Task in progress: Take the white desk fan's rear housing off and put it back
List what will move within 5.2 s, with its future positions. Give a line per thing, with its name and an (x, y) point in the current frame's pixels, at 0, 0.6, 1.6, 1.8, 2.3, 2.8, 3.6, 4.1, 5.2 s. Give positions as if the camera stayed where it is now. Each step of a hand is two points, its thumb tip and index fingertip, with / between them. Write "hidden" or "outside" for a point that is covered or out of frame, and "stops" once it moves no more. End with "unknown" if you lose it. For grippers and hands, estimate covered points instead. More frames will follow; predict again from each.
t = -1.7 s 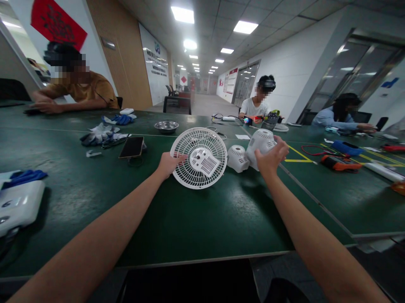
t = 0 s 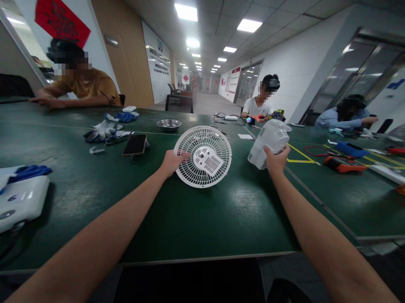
white fan grille with motor: (202, 157) (203, 156) (203, 157) (203, 156) (203, 157) (207, 153) (202, 172) stops
white vented housing with label: (275, 136) (277, 135) (237, 152) (237, 153) (234, 153) (234, 153) (234, 153) (233, 154) (222, 146)
left hand: (191, 154)/(188, 154) (191, 154)/(188, 153) (191, 154)/(189, 153) (190, 154)/(189, 153) (190, 155)/(189, 154) (182, 142)/(188, 152) (189, 153)/(191, 156) (192, 154)/(188, 161) (188, 154)/(189, 155)
right hand: (264, 148)/(282, 143) (271, 144)/(287, 139) (235, 156)/(243, 148) (234, 162)/(243, 156) (234, 152)/(232, 156) (225, 154)/(218, 156) (219, 175)/(223, 159) (234, 159)/(239, 145) (230, 153)/(234, 143)

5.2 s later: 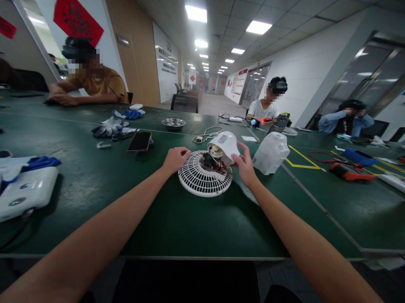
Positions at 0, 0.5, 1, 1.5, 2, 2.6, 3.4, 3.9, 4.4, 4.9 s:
white vented housing with label: (225, 147) (215, 155) (214, 158) stops
left hand: (191, 154)/(191, 155) (203, 157)/(205, 147) (208, 171)/(207, 155) (208, 172)/(208, 159) (209, 171)/(207, 157) (207, 171)/(206, 159) (207, 175)/(207, 160) (207, 174)/(207, 160) (205, 167)/(210, 143) (210, 178)/(211, 143)
right hand: (232, 155)/(237, 144) (221, 168)/(227, 146) (219, 172)/(224, 147) (218, 172)/(222, 148) (217, 171)/(222, 148) (216, 173)/(221, 148) (216, 174)/(222, 148) (217, 172)/(222, 150) (226, 165)/(227, 145) (220, 178)/(223, 148)

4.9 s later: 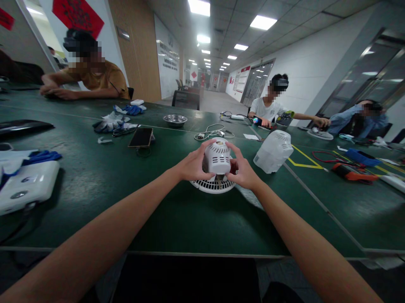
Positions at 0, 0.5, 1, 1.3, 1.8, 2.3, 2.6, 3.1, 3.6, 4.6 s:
left hand: (213, 175)/(215, 139) (213, 175)/(217, 144) (211, 175)/(216, 144) (212, 175)/(216, 143) (212, 173)/(212, 138) (214, 166)/(212, 144) (213, 169)/(212, 148) (215, 169)/(212, 149) (208, 171)/(212, 138) (211, 173)/(217, 144)
right hand: (223, 175)/(226, 145) (226, 176)/(225, 146) (226, 177)/(225, 146) (226, 176)/(225, 147) (223, 168)/(230, 141) (223, 166)/(233, 140) (223, 166)/(232, 140) (223, 167)/(231, 140) (221, 173)/(225, 144) (224, 176)/(224, 146)

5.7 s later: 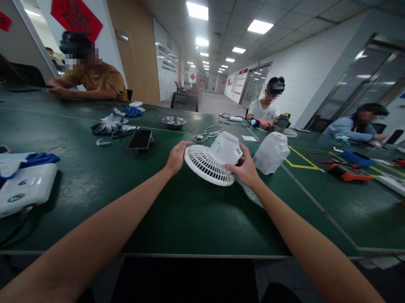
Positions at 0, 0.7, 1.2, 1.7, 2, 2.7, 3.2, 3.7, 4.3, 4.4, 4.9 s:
white fan grille with motor: (209, 164) (215, 158) (208, 155) (204, 152) stops
white vented housing with label: (227, 149) (229, 161) (247, 155) (245, 160) (245, 160) (245, 160) (263, 157) stops
white vented housing: (276, 146) (276, 146) (276, 146) (277, 147) (272, 144) (257, 136) (281, 134) (280, 139) (276, 129) (260, 132) (237, 157)
white vented housing: (267, 161) (267, 161) (267, 161) (266, 160) (265, 156) (251, 148) (273, 146) (273, 151) (275, 146) stops
left hand: (186, 141)/(193, 145) (201, 153)/(199, 152) (196, 151)/(193, 152) stops
right hand: (227, 164)/(238, 143) (231, 156)/(226, 157) (244, 162)/(253, 150) (269, 153)/(288, 143) (259, 159)/(274, 155) (247, 152)/(263, 149) (264, 151)/(282, 148) (273, 147)/(290, 144) (267, 145)/(289, 136) (256, 148)/(273, 137) (234, 165)/(242, 164)

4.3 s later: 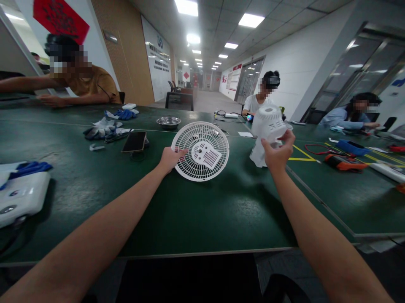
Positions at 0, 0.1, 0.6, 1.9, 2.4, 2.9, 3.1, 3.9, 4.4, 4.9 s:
white fan grille with motor: (200, 151) (201, 152) (200, 151) (201, 151) (206, 154) (201, 169) (200, 171) (201, 172) stops
white vented housing: (269, 123) (253, 127) (233, 154) (229, 150) (229, 150) (229, 150) (229, 150) (231, 149) (208, 156) (213, 157)
left hand: (188, 150)/(186, 150) (188, 150)/(186, 150) (188, 150)/(186, 150) (188, 150)/(186, 150) (180, 140)/(184, 148) (188, 146)/(186, 160) (190, 150)/(186, 160) (190, 151)/(185, 161) (188, 151)/(187, 155) (199, 160)/(205, 154)
right hand: (262, 140)/(283, 129) (252, 143)/(268, 132) (230, 162)/(239, 160) (230, 150)/(226, 158) (222, 153)/(213, 155) (215, 167)/(220, 155) (213, 171)/(218, 156) (234, 154)/(242, 146) (216, 169)/(221, 143) (218, 168)/(221, 141)

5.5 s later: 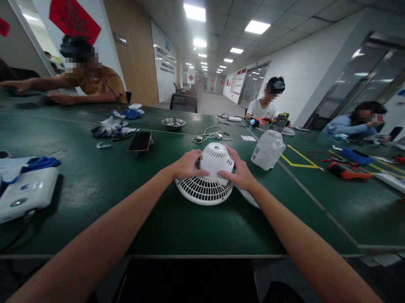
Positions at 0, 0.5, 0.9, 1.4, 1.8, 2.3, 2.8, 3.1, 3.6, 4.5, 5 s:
white fan grille with motor: (204, 180) (205, 181) (204, 181) (211, 173) (212, 173) (211, 173) (211, 168) stops
left hand: (209, 173)/(209, 158) (208, 174)/(210, 156) (208, 177)/(210, 156) (208, 175)/(210, 142) (209, 176)/(213, 143) (210, 178)/(213, 145) (199, 156)/(198, 146) (191, 152)/(189, 159) (191, 153)/(186, 163) stops
right hand: (220, 173)/(225, 146) (217, 175)/(224, 145) (219, 175)/(224, 146) (220, 177)/(225, 147) (221, 178)/(224, 149) (221, 179)/(224, 149) (235, 165)/(233, 148) (236, 158)/(234, 153) (227, 162)/(230, 150) (224, 168)/(231, 149) (224, 168)/(230, 149)

